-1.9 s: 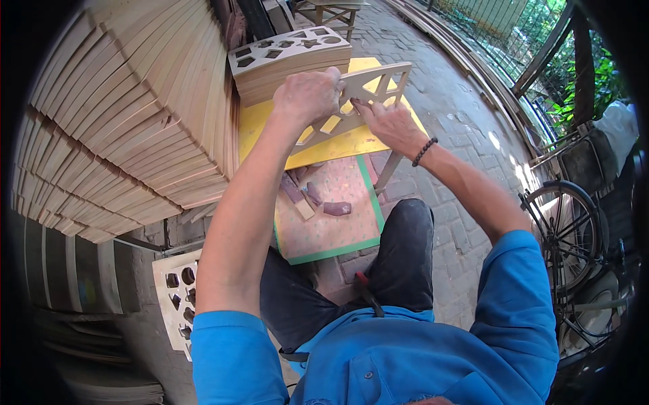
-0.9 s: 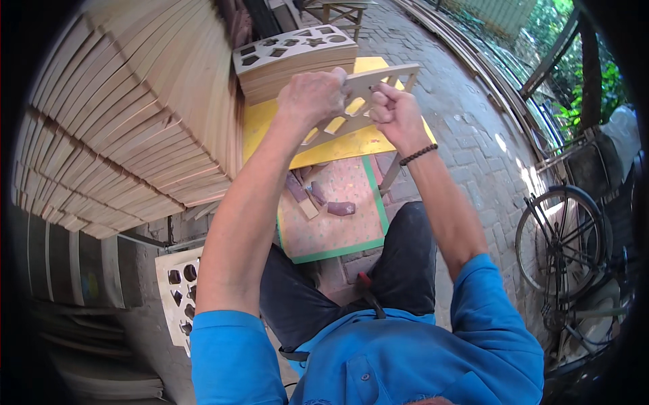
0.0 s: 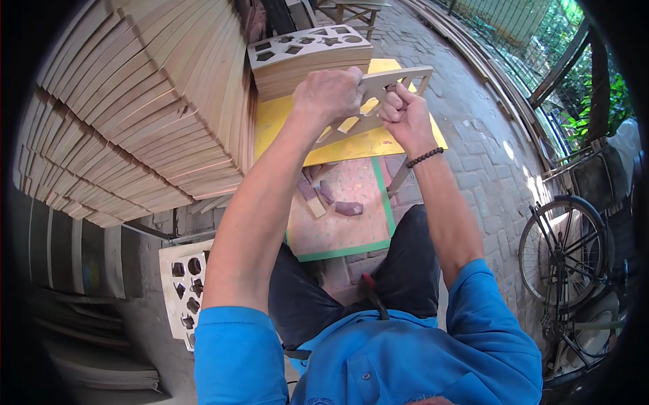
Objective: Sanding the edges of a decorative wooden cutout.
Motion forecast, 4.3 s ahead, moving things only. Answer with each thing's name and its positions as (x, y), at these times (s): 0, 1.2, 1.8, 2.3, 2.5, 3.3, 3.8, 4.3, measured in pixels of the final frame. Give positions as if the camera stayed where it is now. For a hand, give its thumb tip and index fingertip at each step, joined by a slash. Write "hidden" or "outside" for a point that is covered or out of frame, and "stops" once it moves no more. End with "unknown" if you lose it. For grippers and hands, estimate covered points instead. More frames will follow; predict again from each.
right hand: (390, 87)/(386, 89) (406, 103)/(395, 85) (392, 89)/(382, 82) (406, 100)/(397, 75) (402, 102)/(398, 83) (408, 101)/(396, 79) (407, 99)/(398, 78) (396, 107)/(392, 87)

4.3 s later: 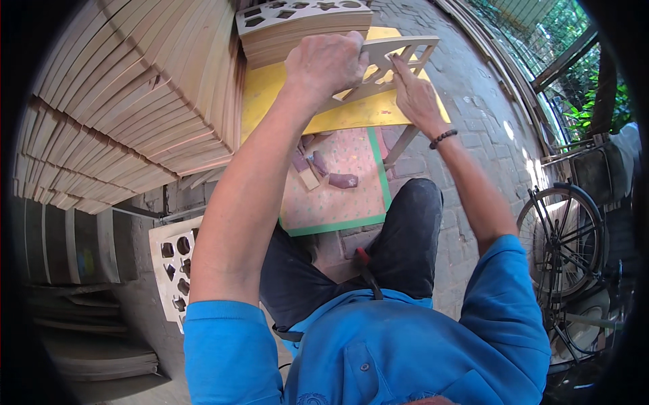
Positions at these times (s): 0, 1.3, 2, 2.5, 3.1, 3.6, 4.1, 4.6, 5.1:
folded purple sandpaper piece: (391, 58) (394, 46) (389, 57) (387, 118) (420, 88) (395, 71) (415, 82) (412, 54) (424, 54)
left hand: (365, 55)/(346, 53) (355, 52)/(336, 50) (362, 55)/(343, 52) (359, 53)/(340, 51) (347, 55)/(325, 51) (347, 55)/(324, 50) (355, 56)/(330, 50) (356, 61)/(331, 54) (363, 58)/(339, 54)
right hand: (397, 76)/(392, 55) (400, 60)/(393, 43) (398, 75)/(389, 53) (399, 130)/(391, 127) (422, 102)/(415, 97) (395, 73)/(390, 77) (415, 91)/(413, 87) (412, 54)/(401, 57) (427, 69)/(426, 57)

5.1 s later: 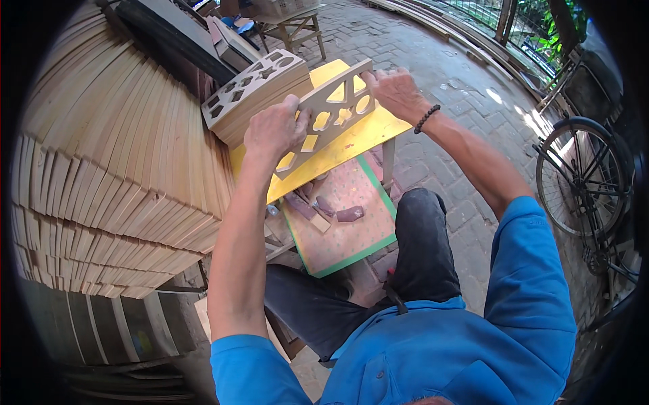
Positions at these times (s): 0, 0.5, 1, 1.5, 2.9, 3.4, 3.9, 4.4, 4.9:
folded purple sandpaper piece: (364, 75) (361, 84) (339, 97) (341, 101) (348, 88) (344, 97) (334, 113) (300, 126) (306, 111)
left hand: (307, 111)/(288, 115) (309, 114)/(289, 117) (313, 111)/(292, 114) (307, 114)/(290, 117) (312, 109)/(294, 112) (310, 109)/(292, 113) (301, 106)/(291, 111) (300, 106)/(292, 110) (301, 95)/(296, 100)
right hand: (373, 88)/(368, 77) (364, 83)/(357, 84) (343, 105)/(342, 104) (358, 117)/(345, 99) (355, 80)/(353, 88) (363, 109)/(345, 95) (358, 129)/(332, 108) (296, 134)/(290, 138) (319, 120)/(313, 115)

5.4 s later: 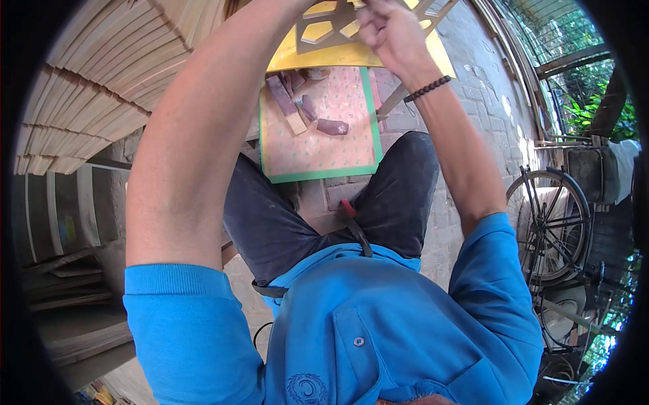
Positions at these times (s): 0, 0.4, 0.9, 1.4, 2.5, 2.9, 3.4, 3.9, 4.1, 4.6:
folded purple sandpaper piece: (361, 4) hidden hidden hidden (317, 15) (329, 11) (314, 44) (308, 28) (306, 32) (350, 36)
right hand: (366, 6)/(351, 3) (347, 14)/outside (311, 18)/(304, 16) (332, 27)/(324, 13) (301, 12)/(296, 13) (344, 25)/(332, 7) (324, 62)/(315, 41) (299, 34)/(298, 42) (303, 46)/(303, 39) (358, 56)/(349, 36)

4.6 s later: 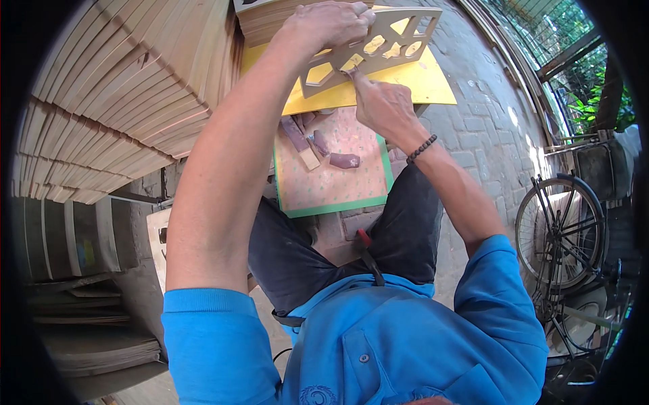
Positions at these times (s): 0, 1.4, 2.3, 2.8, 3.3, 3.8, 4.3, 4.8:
wooden panel with shaped cutouts: (370, 45) (421, 61) (368, 47) (372, 54) (375, 55) (379, 56) (376, 54) (375, 50)
folded purple sandpaper piece: (354, 73) (443, 62) (387, 14) (426, 68) (411, 68) (426, 68) (418, 68) (411, 71)
left hand: (368, 17)/(362, 20) (377, 12)/(391, 15) (350, 20)/(334, 16) (341, 35)/(324, 29) (381, 34)/(352, 30) (388, 36)/(358, 34) stops
right hand: (363, 93)/(353, 73) (461, 68)/(437, 64) (395, 16)/(378, 10) (433, 86)/(431, 68) (409, 74)/(405, 73) (433, 80)/(431, 66) (423, 65)/(416, 71) (415, 80)/(418, 74)

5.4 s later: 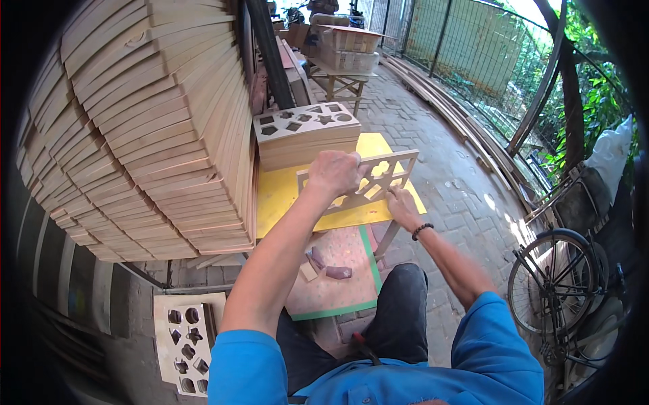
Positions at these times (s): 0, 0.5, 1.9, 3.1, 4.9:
folded purple sandpaper piece: (390, 190) (383, 187) (374, 187) (351, 200) (348, 188)
right hand: (389, 193)/(389, 186) (386, 202)/(385, 187) (372, 184)/(369, 187) (359, 213)/(356, 196) (350, 190)/(343, 188)

